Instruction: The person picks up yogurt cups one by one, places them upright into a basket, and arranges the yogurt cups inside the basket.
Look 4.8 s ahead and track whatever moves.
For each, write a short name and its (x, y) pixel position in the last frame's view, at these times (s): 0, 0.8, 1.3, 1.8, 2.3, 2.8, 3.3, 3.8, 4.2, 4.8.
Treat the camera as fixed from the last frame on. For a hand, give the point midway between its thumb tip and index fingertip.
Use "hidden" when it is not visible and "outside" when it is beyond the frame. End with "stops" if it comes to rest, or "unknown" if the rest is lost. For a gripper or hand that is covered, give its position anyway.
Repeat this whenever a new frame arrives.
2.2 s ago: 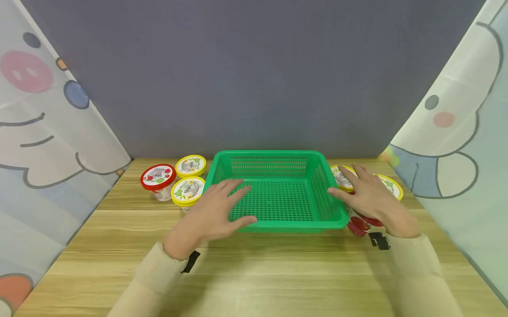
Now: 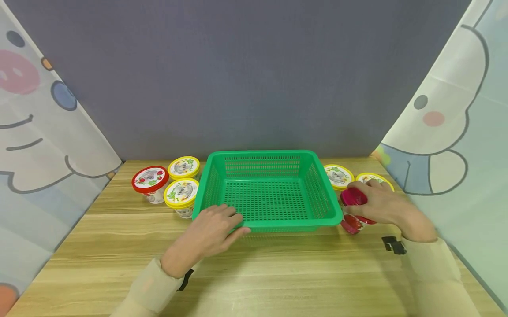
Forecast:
strawberry yogurt cup with magenta lid: (356, 213) (356, 211) (358, 205) (357, 197) (357, 189) (354, 179) (345, 172) (333, 165) (321, 162) (308, 162)
right hand: (350, 201) (352, 196) (354, 189) (353, 183) (354, 173) (351, 163) (340, 154) (327, 148) (317, 146) (301, 146)

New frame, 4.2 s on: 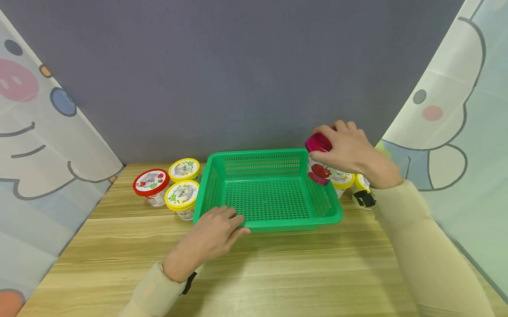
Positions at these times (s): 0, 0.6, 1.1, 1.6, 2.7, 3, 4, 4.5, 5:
strawberry yogurt cup with magenta lid: (321, 160) (308, 160) (302, 160) (301, 165) (294, 174) stops
right hand: (316, 144) (300, 145) (295, 146) (292, 153) (285, 163) (284, 163) unknown

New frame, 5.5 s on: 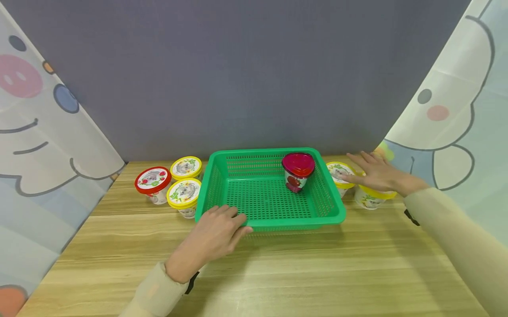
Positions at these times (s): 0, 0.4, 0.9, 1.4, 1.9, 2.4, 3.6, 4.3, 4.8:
yogurt cup with yellow lid: (374, 193) (374, 193) (374, 193) (374, 191) (374, 192) (376, 187) (377, 175) (368, 170) (361, 165)
right hand: (350, 166) (358, 172) (364, 182) (365, 184) (364, 183) (366, 177) (367, 165) (362, 161) (354, 158)

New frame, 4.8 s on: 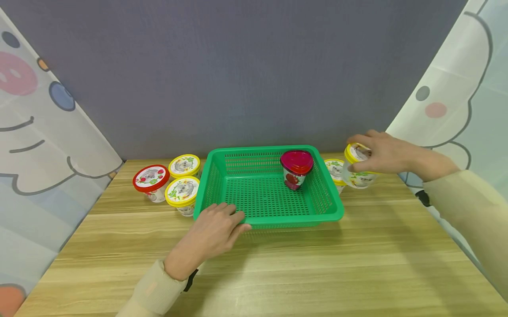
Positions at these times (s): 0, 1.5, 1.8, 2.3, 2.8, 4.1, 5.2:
yogurt cup with yellow lid: (361, 166) (318, 176) (312, 181) (307, 189) (305, 196) (302, 203) (302, 203)
right hand: (352, 156) (309, 170) (303, 175) (298, 184) (294, 193) (288, 204) (287, 200)

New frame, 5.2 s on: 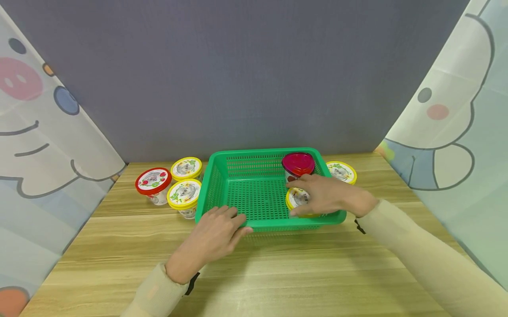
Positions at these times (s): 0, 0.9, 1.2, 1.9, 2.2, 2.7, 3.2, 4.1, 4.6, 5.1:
right hand: (288, 202) (303, 178) (310, 173) (322, 169) (325, 169) (334, 169) (338, 170) (332, 173) (327, 174) (325, 176)

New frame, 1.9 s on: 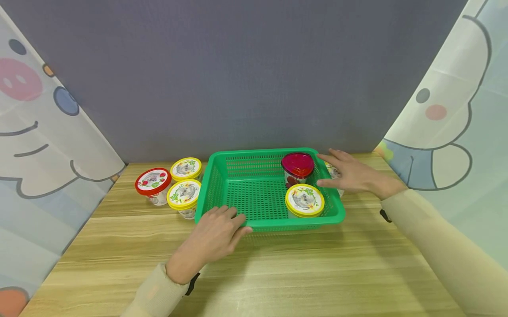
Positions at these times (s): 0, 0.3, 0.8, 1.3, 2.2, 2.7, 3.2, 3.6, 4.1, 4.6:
right hand: (321, 169) (324, 169) (333, 169) (337, 170) (331, 173) (326, 175) (325, 176) (326, 178) (327, 178) (334, 172)

